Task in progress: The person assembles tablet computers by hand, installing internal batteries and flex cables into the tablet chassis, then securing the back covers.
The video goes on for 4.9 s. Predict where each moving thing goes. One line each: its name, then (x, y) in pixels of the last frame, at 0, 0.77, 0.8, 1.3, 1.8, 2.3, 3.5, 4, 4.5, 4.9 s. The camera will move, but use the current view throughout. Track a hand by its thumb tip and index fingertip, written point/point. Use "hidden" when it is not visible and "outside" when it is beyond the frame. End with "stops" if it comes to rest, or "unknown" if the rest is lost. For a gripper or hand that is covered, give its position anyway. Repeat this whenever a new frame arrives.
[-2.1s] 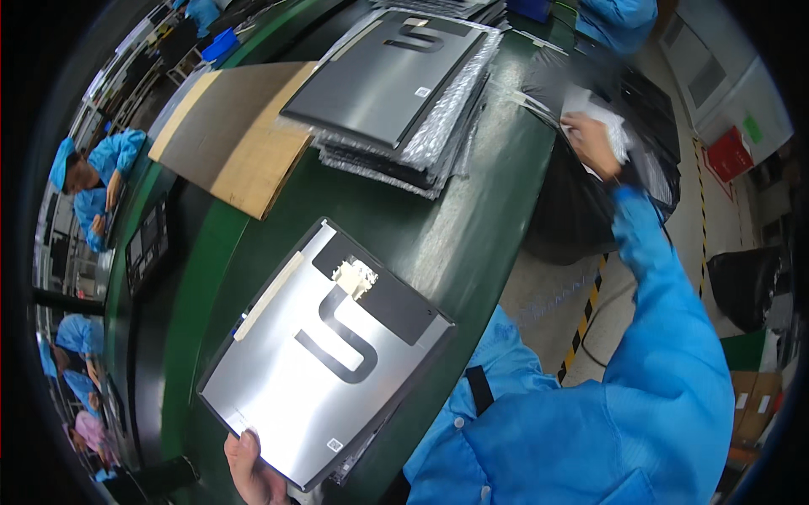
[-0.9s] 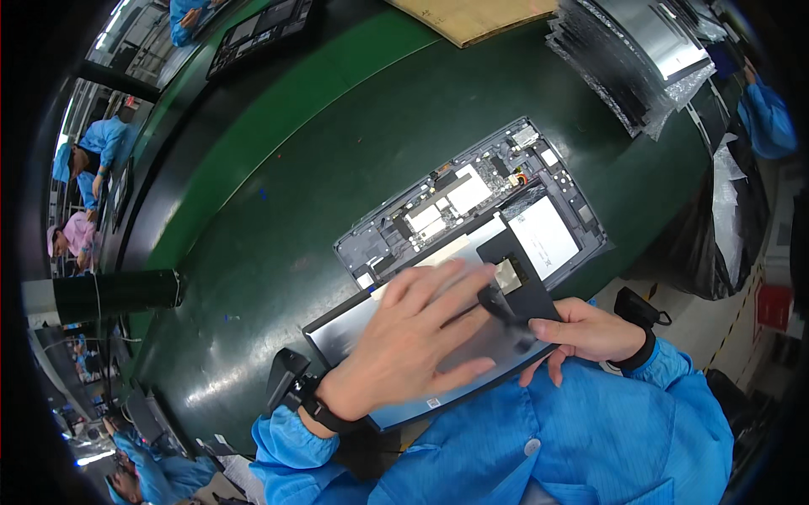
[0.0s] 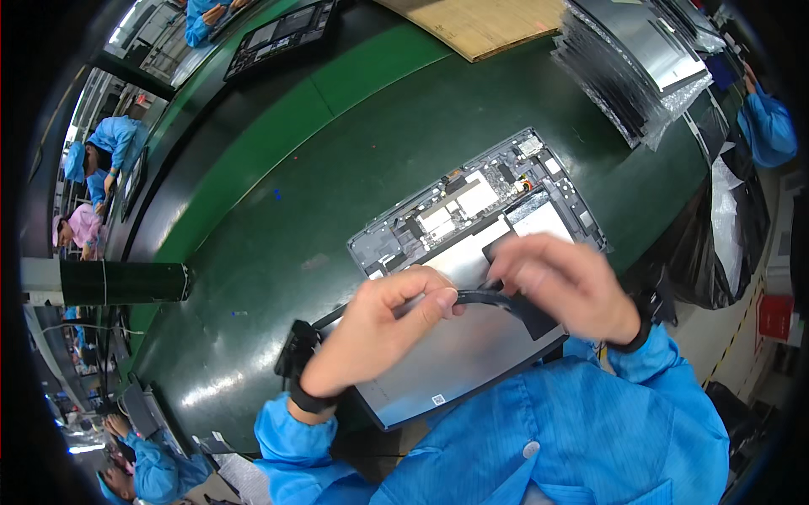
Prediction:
silver display panel with flex cable: (449, 338) (438, 337) (438, 337) (445, 329) (437, 324) (436, 325) (432, 327) (434, 329) (431, 335) (416, 341)
open tablet chassis: (478, 227) (478, 227) (478, 227) (478, 227) (478, 227) (478, 227) (478, 227) (478, 227) (478, 227) (466, 241)
left hand: (449, 294)/(453, 303) (429, 263)/(431, 244) (433, 254)/(433, 237) (436, 305)/(448, 272) (434, 291)/(450, 258) (436, 290)/(448, 254) (434, 288)/(443, 247) (436, 278)/(454, 242) (449, 364)/(445, 321) (447, 402)/(460, 336)
right hand: (518, 285)/(500, 264) (488, 275)/(472, 244) (491, 275)/(473, 244) (488, 280)/(469, 249) (486, 276)/(468, 250) (483, 264)/(464, 243) (488, 278)/(467, 250) (479, 275)/(464, 254) (529, 228)/(534, 191) (581, 227)/(568, 203)

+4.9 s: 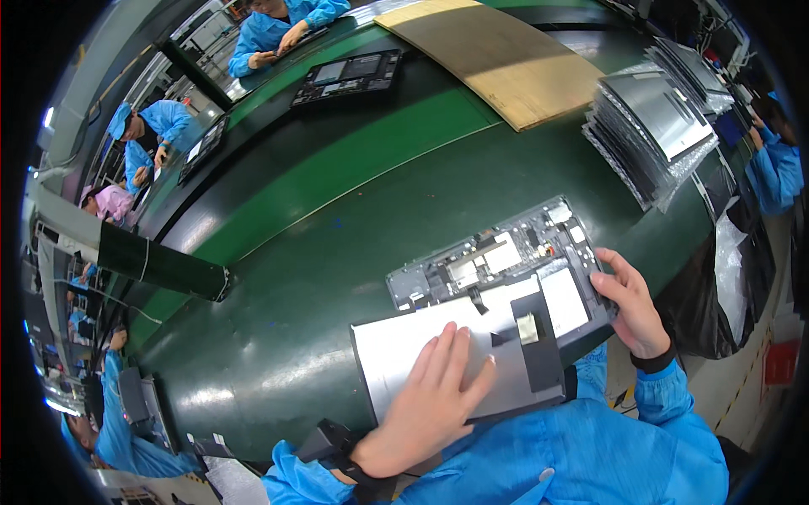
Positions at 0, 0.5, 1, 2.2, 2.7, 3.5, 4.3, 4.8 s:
silver display panel with flex cable: (458, 356) (255, 200) (239, 210) stops
open tablet chassis: (503, 280) (291, 151) (324, 167) stops
open tablet chassis: (348, 74) (348, 74) (343, 75) (500, 307) (507, 307) stops
left hand: (467, 425)/(489, 362) (265, 232)/(270, 202) (333, 91)/(338, 99) (440, 266)/(451, 260) (490, 303)/(520, 279) (499, 302)/(538, 269) stops
right hand: (596, 275)/(587, 256) (323, 145)/(339, 136) (427, 130)/(424, 114) (578, 308)/(575, 273) (544, 281)/(548, 278) (554, 272)/(560, 266) (552, 273)/(543, 249) (553, 269)/(546, 244)

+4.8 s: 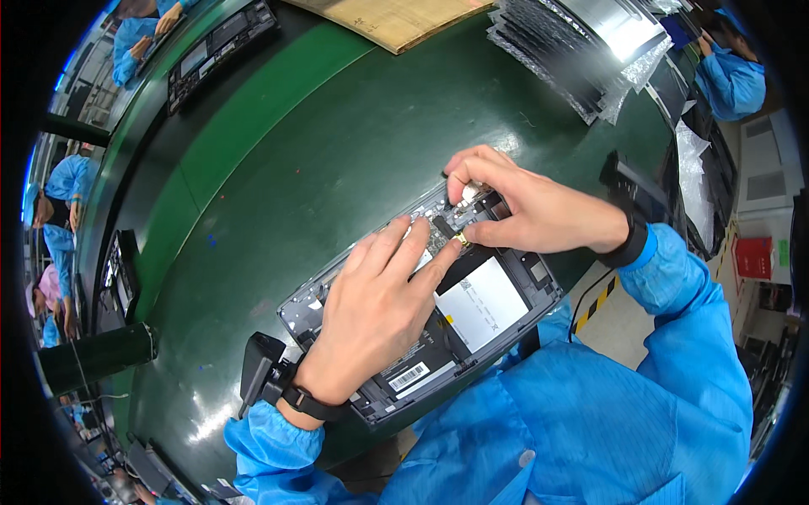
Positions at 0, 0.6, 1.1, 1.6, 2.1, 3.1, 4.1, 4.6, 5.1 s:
open tablet chassis: (423, 306) (423, 308) (433, 299) (437, 276) stops
silver display panel with flex cable: (604, 18) (604, 18) (604, 18) (565, 9) (401, 100) (438, 262) (400, 356) (405, 358) (406, 370)
bubble wrap sheet: hidden hidden hidden (622, 73) (582, 9) (692, 188) stops
left hand: (416, 287)/(452, 244) (413, 293)/(453, 248) (414, 275)/(447, 234) (534, 6)/(536, 18) (280, 147)/(307, 127) (316, 323)/(350, 315) (433, 393)/(440, 354) (437, 363)/(452, 334) (413, 342)/(409, 332)
right hand: (474, 234)/(458, 203) (469, 243)/(449, 214) (472, 230)/(456, 196) (626, 13)/(624, 9) (648, 48)/(650, 41) (696, 197)/(678, 181) (504, 346)/(485, 365) (517, 352)/(514, 346) (448, 324)/(449, 318)

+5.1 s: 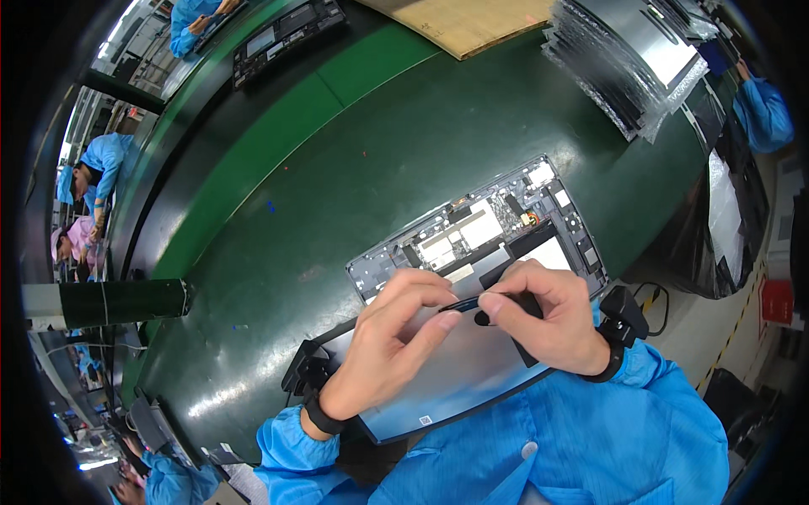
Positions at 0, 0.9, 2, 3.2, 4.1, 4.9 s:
open tablet chassis: (480, 255) (480, 255) (480, 255) (480, 255) (480, 255) (230, 128)
silver display panel with flex cable: (440, 347) (436, 361) (438, 364) (431, 367) (426, 369) (201, 199)
left hand: (451, 319)/(449, 310) (437, 276)/(434, 257) (434, 315)/(436, 288) (436, 321)/(444, 276) (445, 408)/(439, 361) (212, 258)/(209, 211)
right hand: (487, 305)/(488, 301) (484, 311)/(477, 293) (484, 319)/(468, 286) (476, 313)/(459, 283) (482, 303)/(470, 270) (287, 117)/(304, 95)

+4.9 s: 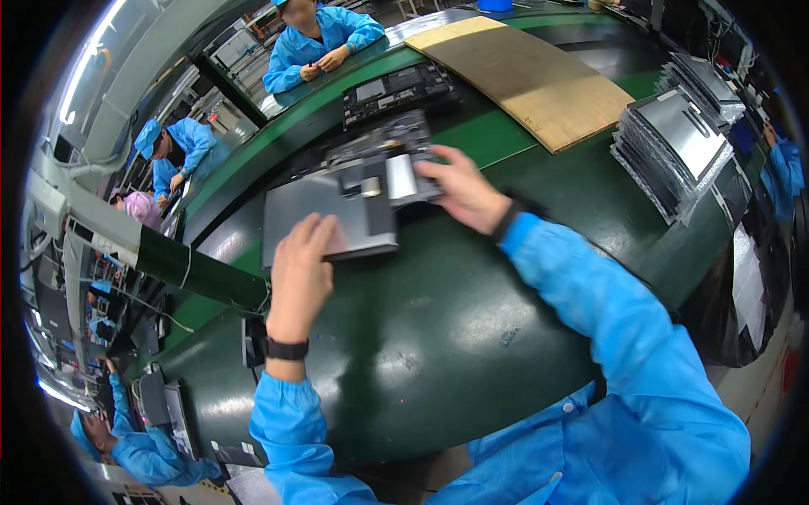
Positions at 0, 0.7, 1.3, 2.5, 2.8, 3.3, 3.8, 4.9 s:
open tablet chassis: (377, 162) (287, 196) stops
silver display panel with flex cable: (331, 212) (259, 232) (259, 232) (259, 232) (259, 232) (259, 232) (259, 232) hidden
open tablet chassis: (396, 91) (387, 100) (450, 70) (507, 316) (508, 320) (502, 324) (506, 328) (525, 323)
stack of tablet chassis: (398, 101) (392, 103) (455, 78) (521, 100) stops
left hand: (319, 266)/(333, 225) (334, 128)/(330, 125) (388, 100)/(390, 97) (506, 249)/(499, 227) (444, 313)/(444, 274) (507, 328)/(519, 289) (500, 316)/(528, 286) (506, 288)/(522, 267)
right hand: (418, 168)/(426, 154) (423, 87)/(446, 87) (504, 70)/(500, 75) (555, 385)/(524, 390) (579, 335)/(585, 304) (543, 286)/(546, 287) (546, 280)/(553, 279) (551, 280)/(554, 250)

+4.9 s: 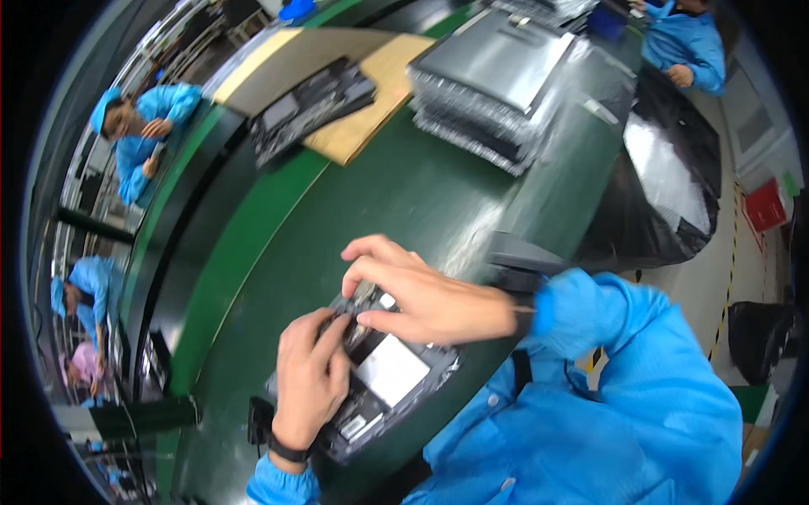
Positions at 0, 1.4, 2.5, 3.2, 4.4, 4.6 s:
open tablet chassis: (369, 372) (354, 355) stops
silver display panel with flex cable: (496, 61) (351, 190) (383, 374) (371, 411) (361, 419) (360, 423)
bubble wrap sheet: (546, 107) (519, 53) (665, 196) stops
left hand: (336, 346)/(344, 318) (240, 262)/(241, 265) (311, 430)/(305, 435) (407, 429)/(402, 405) (371, 408)/(366, 395) (366, 406)/(376, 411)
right hand: (369, 328)/(358, 297) (596, 66)/(597, 57) (538, 331)/(514, 322) (454, 398)/(450, 411) (407, 394)/(405, 386) (409, 378)/(393, 368)

